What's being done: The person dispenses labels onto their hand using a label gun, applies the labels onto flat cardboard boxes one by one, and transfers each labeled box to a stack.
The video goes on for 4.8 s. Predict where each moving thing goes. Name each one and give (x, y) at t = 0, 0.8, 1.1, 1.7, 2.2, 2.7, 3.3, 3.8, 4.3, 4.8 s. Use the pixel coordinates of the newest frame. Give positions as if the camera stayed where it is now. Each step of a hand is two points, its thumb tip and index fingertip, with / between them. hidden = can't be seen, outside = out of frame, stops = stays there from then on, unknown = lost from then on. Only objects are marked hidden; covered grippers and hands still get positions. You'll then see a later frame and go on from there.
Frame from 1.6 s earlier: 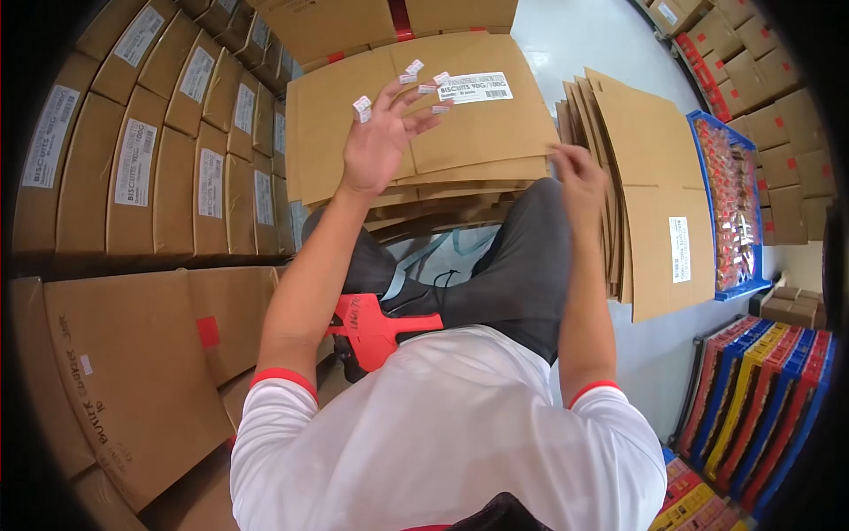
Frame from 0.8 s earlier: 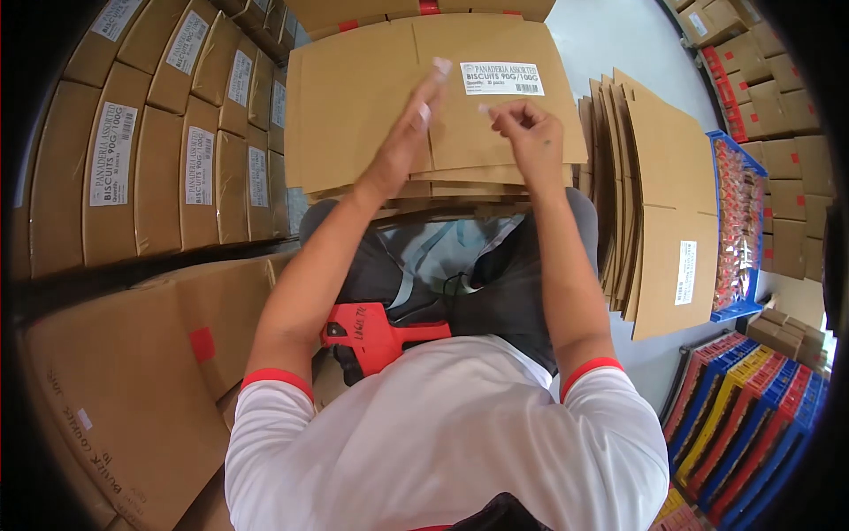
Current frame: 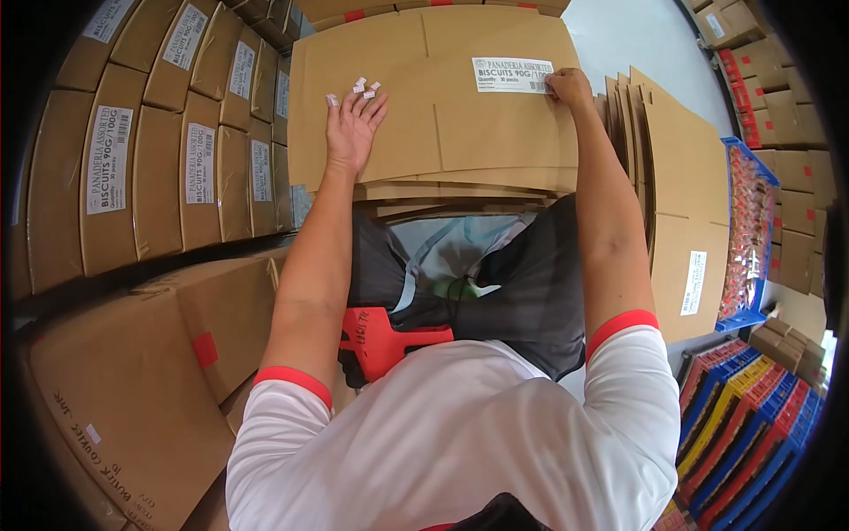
flat cardboard box: (435, 93) (437, 91) (531, 117) (684, 211) (684, 211) (684, 211) (684, 211) (684, 211) (684, 211) hidden
flat cardboard box: hidden hidden (440, 100) (440, 100) (440, 100) (440, 100) (440, 100) (440, 100) (451, 101) (719, 204)
bunch of small white labels: hidden (359, 92) (380, 96) (433, 87) (477, 127) (399, 97) (381, 106) (381, 106) (382, 107) (370, 98)
right hand: (543, 77)/(548, 84) (573, 89)/(591, 94) (684, 181)/(696, 167) (693, 324)/(701, 327) (532, 148)/(529, 144) (548, 97)/(548, 103) (535, 93)/(539, 103) (549, 102)/(568, 113) (594, 105)/(598, 102) (723, 326)/(735, 325)

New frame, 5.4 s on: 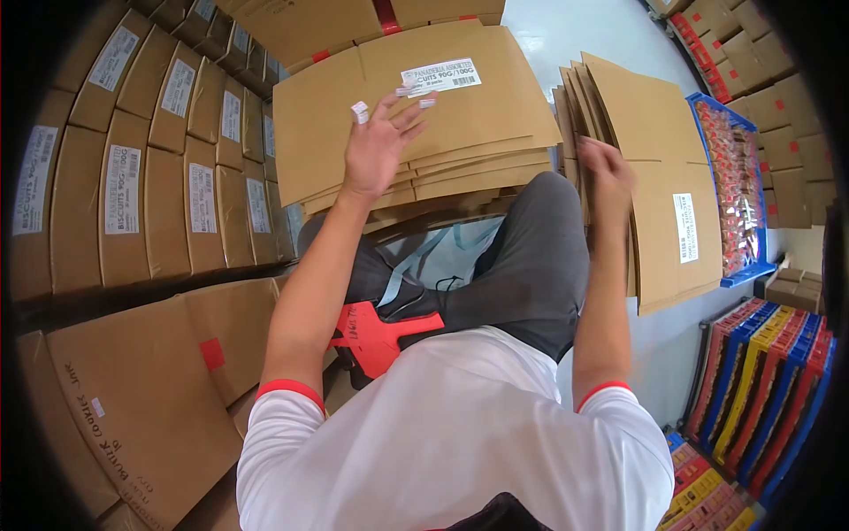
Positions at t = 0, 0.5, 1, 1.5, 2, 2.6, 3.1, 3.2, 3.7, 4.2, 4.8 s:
flat cardboard box: (409, 104) (409, 104) (409, 104) (409, 104) (409, 104) (404, 108) (557, 108) (621, 113) (659, 165) stops
bunch of small white labels: (397, 101) (406, 110) (348, 105) (344, 117) (345, 118) (347, 124) (361, 119) (368, 114) (414, 114) (425, 127) (370, 119)
left hand: (353, 106)/(407, 88) (371, 125)/(416, 96) (336, 111)/(356, 103) (331, 124)/(348, 116) (333, 124)/(348, 116) (337, 130)/(349, 121) (333, 122)/(371, 116) (339, 115)/(377, 111) (384, 110)/(428, 116) (394, 120)/(445, 126) (355, 114)/(387, 120)
right hand: (592, 147)/(588, 142) (439, 109)/(442, 107) (471, 72)/(472, 78) (466, 73)/(473, 79) (472, 77)/(485, 81) (508, 79)/(516, 94) (685, 181)/(697, 166) (715, 229)/(731, 222) (697, 232)/(705, 226) (464, 121)/(465, 117) (491, 97)/(496, 99)

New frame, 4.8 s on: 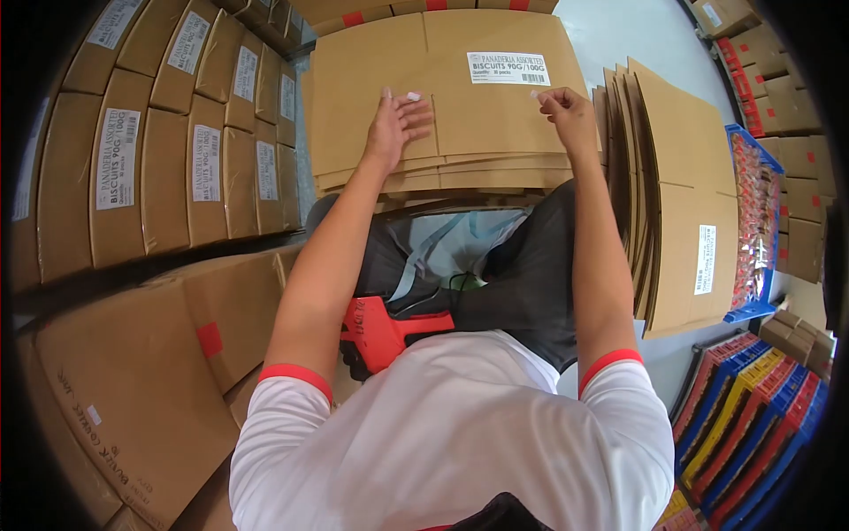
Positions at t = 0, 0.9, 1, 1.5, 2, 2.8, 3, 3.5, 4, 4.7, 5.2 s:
flat cardboard box: (448, 86) (448, 86) (448, 86) (444, 89) (545, 94) (687, 194) stops
bunch of small white labels: (402, 96) (394, 101) (393, 101) (389, 104) (405, 103) (481, 115) (504, 136) (510, 166) hidden hidden hidden
right hand: (541, 94)/(544, 97) (531, 69)/(539, 77) (530, 69)/(540, 77) (571, 81)/(583, 88) (680, 168)/(694, 150) (679, 226)/(680, 216) (563, 150)/(562, 141) (538, 138)/(536, 134) (547, 71)/(549, 76) (532, 74)/(539, 80) (567, 81)/(581, 88)

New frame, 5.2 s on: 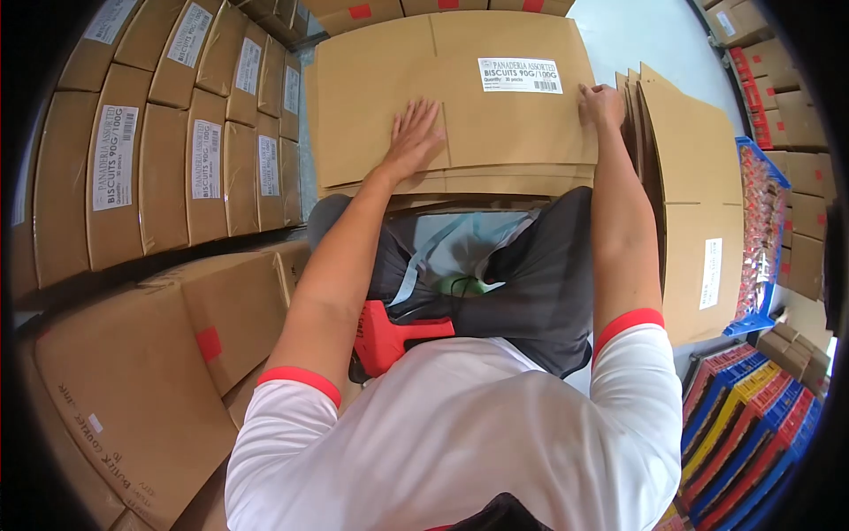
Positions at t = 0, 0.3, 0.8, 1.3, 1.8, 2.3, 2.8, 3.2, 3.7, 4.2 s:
flat cardboard box: (451, 96) (457, 95) (667, 142) (699, 201) stops
bunch of small white labels: hidden hidden (371, 121) (386, 118) (399, 122) (452, 139) (432, 76) hidden hidden hidden
left hand: (444, 129)/(433, 101) (431, 130)/(428, 107) (368, 115)/(404, 105) (386, 113)/(431, 99) (394, 125)/(456, 71) (451, 125)/(505, 86) (433, 83)/(481, 69) (437, 113)/(428, 97) unknown
right hand: (579, 86)/(593, 93) (583, 88)/(585, 95) (743, 290)/(758, 281) (707, 298)/(728, 301) (657, 156)/(677, 142) (477, 143)/(462, 121) (484, 142)/(482, 135) (582, 77)/(580, 80) (559, 77)/(564, 84) (565, 79)/(579, 85)

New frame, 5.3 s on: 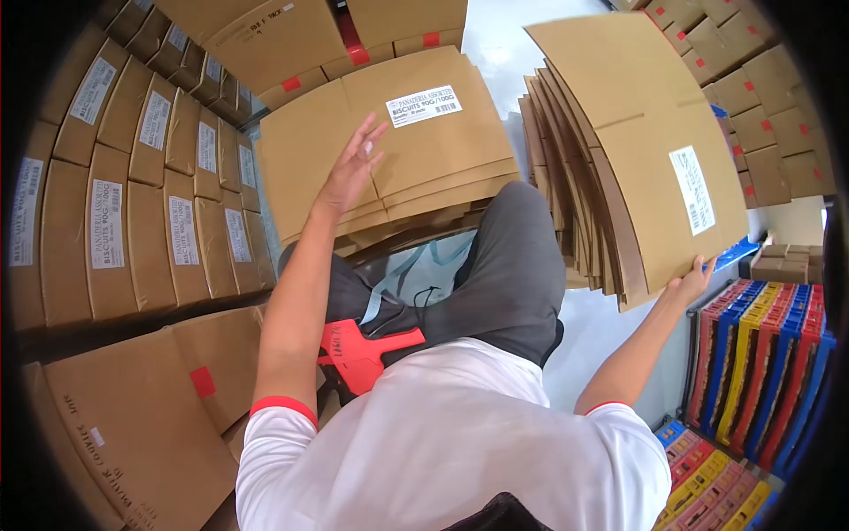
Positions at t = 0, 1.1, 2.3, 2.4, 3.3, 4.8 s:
flat cardboard box: (650, 143) (629, 156) (629, 156) (629, 156) (629, 156) hidden
flat cardboard box: (382, 133) (382, 133) (382, 133) (382, 133) (392, 129) (574, 184)
bunch of small white labels: (369, 147) (412, 156) hidden hidden hidden hidden
left hand: (362, 145)/(374, 117) (407, 151)/(413, 115) unknown
right hand: (699, 253)/(712, 249) (419, 156)/(417, 153) (440, 103)/(454, 106) (447, 103)/(464, 99) (487, 102)/(484, 98) (394, 356)/(372, 330)

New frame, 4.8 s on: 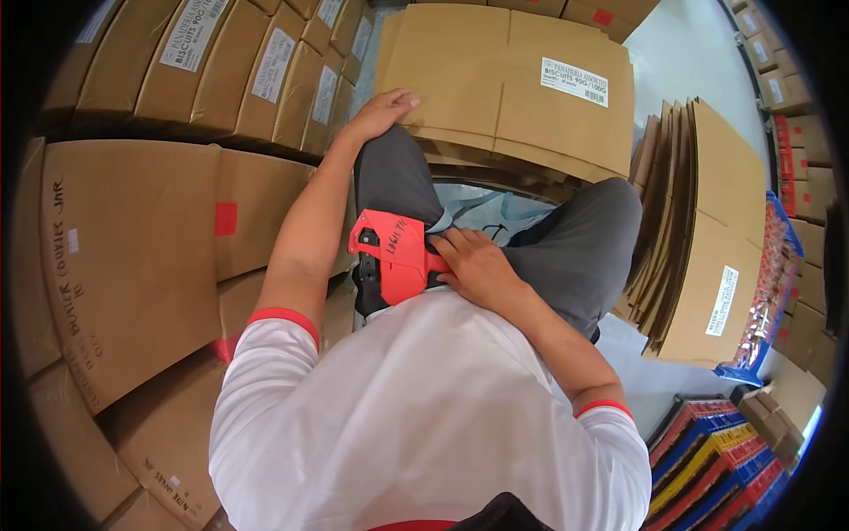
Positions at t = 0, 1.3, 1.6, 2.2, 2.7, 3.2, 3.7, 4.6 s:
red label gun: (394, 255) (526, 198) (537, 202) (538, 174) (543, 189) (530, 218) (561, 196) (551, 178)
bunch of small white labels: hidden hidden (451, 117) (489, 96) (468, 79) (486, 78) (481, 91) (457, 71)
left hand: (417, 101)/(411, 92) (356, 83)/(434, 60) (338, 71)/(414, 46) (364, 90)/(465, 75) (332, 93)/(449, 68) (418, 113)/(497, 59) (437, 119)/(507, 69) (401, 110)/(467, 45)
right hand: (442, 280)/(436, 243) (492, 224)/(508, 205) (492, 222)/(511, 205) (493, 205)/(516, 191) (488, 224)/(505, 197) (467, 264)/(480, 233) (497, 224)/(507, 206) (492, 209)/(501, 197)

